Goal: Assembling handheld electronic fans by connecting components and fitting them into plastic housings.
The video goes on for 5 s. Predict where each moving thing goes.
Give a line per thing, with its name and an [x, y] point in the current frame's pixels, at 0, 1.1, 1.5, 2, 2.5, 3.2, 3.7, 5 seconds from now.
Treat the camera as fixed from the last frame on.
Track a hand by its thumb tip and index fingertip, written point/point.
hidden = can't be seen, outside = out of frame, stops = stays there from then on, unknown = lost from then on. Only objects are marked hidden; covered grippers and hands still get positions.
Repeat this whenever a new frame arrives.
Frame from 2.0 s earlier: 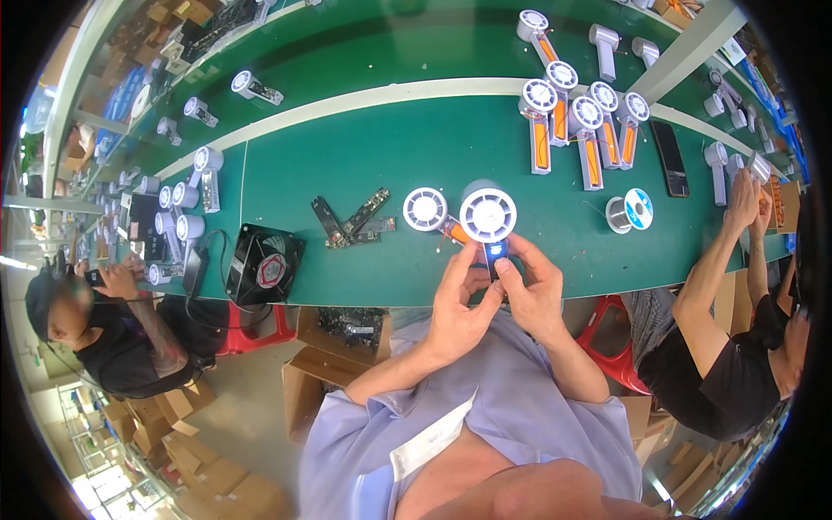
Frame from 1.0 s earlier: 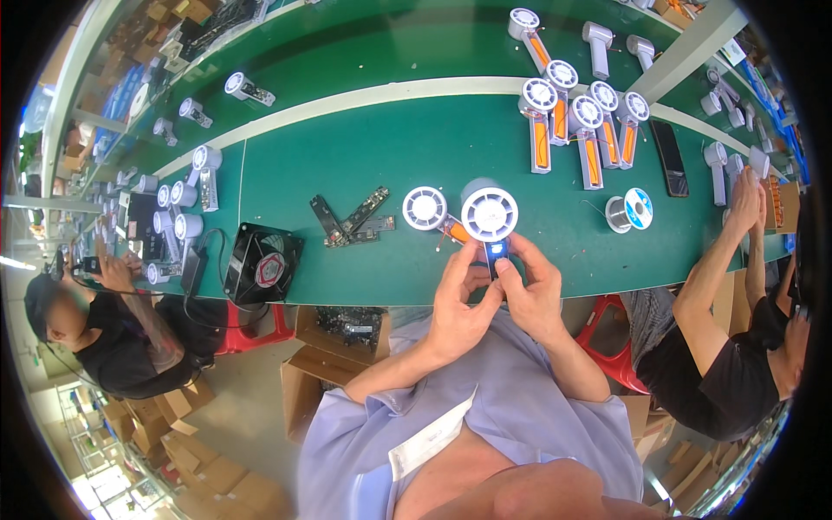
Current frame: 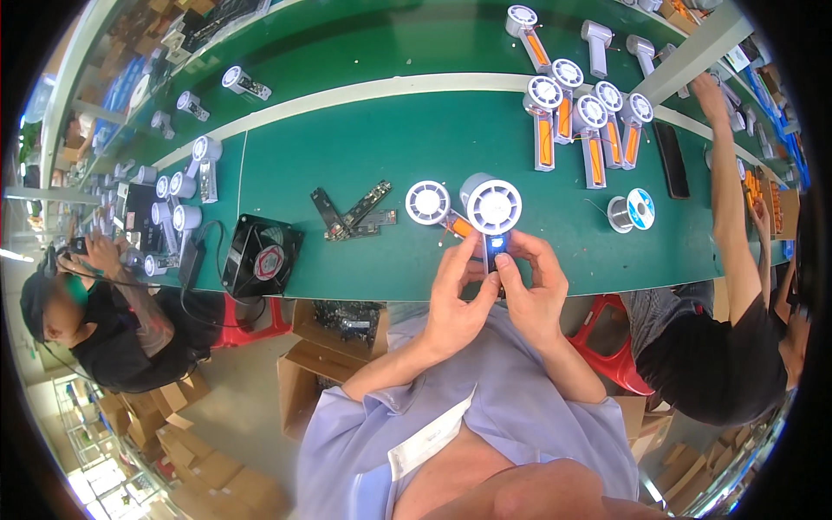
lavender handheld fan with circuit board: [494, 226] [440, 265] [442, 265] [454, 272] [449, 264] [439, 268] [443, 271] [307, 33]
lavender handheld fan with orange battery: [525, 31] [525, 31] [525, 31] [525, 31] [525, 31] [525, 31] [525, 31] [487, 23]
left hand: [492, 279]/[475, 228] [465, 325]/[433, 275] [448, 296]/[465, 259] [451, 292]/[455, 279] [457, 280]/[455, 269] [448, 279]/[454, 242] [450, 284]/[462, 238] [423, 263]/[402, 229]
right hand: [500, 260]/[508, 231] [465, 305]/[467, 273] [475, 301]/[475, 278] [484, 307]/[485, 283] [488, 289]/[484, 266] [485, 288]/[476, 271] [483, 287]/[475, 272] [414, 24]/outside

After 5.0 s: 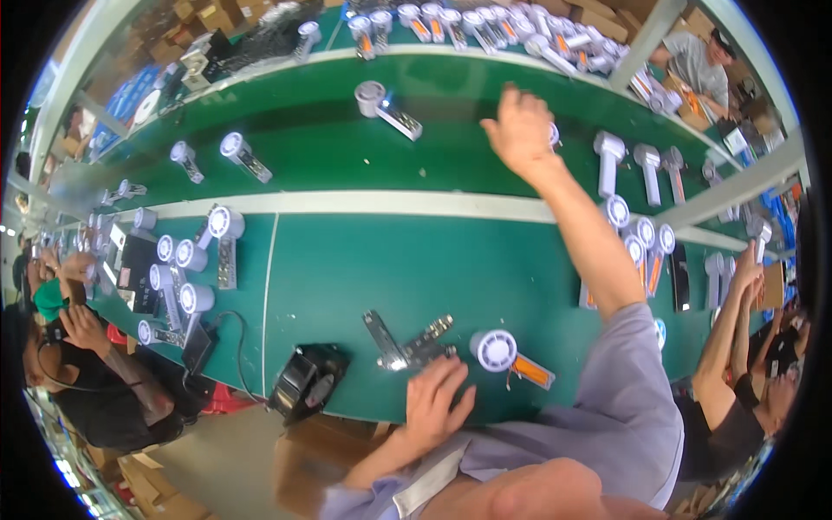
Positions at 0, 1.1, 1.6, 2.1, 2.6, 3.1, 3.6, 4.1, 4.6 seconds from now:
lavender handheld fan with orange battery: [508, 357] [576, 353] [566, 348] [566, 348] [561, 343] [539, 392] [533, 377] [535, 386] [554, 388]
lavender handheld fan with orange battery: [551, 135] [611, 335] [541, 244] [519, 238] [569, 260] stops
narrow black circuit board: [429, 337] [429, 337] [446, 327] [448, 329] [496, 360] [540, 386] [580, 377] [567, 385] [572, 392]
left hand: [472, 388]/[464, 363] [562, 357]/[575, 319] [445, 331]/[442, 312] [432, 329]/[435, 319] [476, 363]/[471, 344] [522, 379]/[516, 347] [521, 398]/[542, 391] [540, 387]/[545, 382] [543, 382]/[551, 379]
right hand: [486, 124]/[509, 91] [609, 345]/[626, 318] [548, 254]/[548, 221] [524, 249]/[527, 218] [555, 351]/[573, 313] [535, 390]/[543, 360] [573, 377]/[574, 362] [557, 385]/[558, 368] [558, 387]/[565, 374]

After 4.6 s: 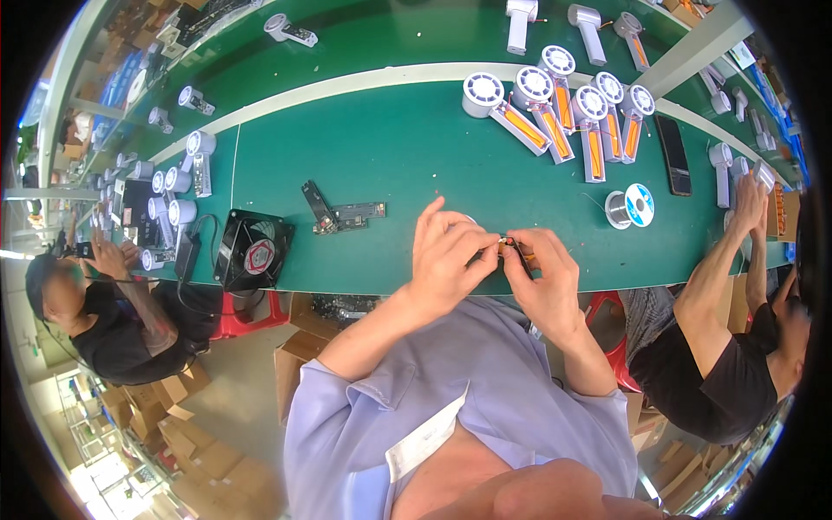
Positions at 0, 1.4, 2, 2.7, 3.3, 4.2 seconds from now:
lavender handheld fan with orange battery: [504, 253] hidden [483, 239] hidden hidden hidden
left hand: [489, 246]/[494, 239] [492, 245]/[498, 238] [478, 264]/[495, 256] [491, 248]/[493, 245] stops

